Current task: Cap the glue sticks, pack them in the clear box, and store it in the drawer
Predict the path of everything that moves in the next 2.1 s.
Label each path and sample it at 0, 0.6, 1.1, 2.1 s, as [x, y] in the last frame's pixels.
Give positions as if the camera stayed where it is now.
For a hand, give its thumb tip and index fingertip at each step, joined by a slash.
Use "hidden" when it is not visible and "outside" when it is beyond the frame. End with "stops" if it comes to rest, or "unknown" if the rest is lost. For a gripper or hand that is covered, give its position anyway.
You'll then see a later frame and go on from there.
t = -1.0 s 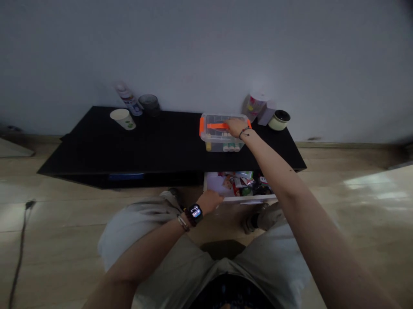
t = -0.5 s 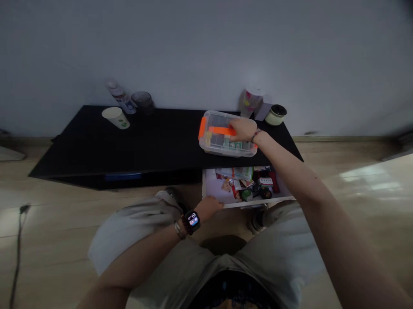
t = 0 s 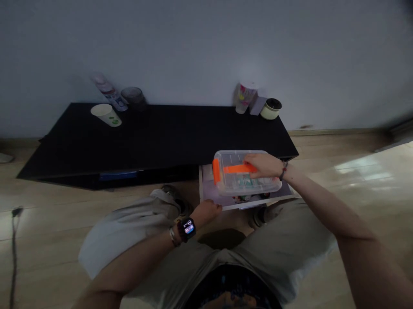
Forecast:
clear plastic box with orange handle: [247, 173] [232, 191] hidden hidden
white drawer: [246, 189] [244, 187] [244, 185] [248, 167]
left hand: [215, 211]/[218, 210] [215, 214]/[218, 215] [214, 211]/[219, 210] [208, 170]/[213, 157]
right hand: [249, 175]/[244, 168] [236, 194]/[231, 186] unknown

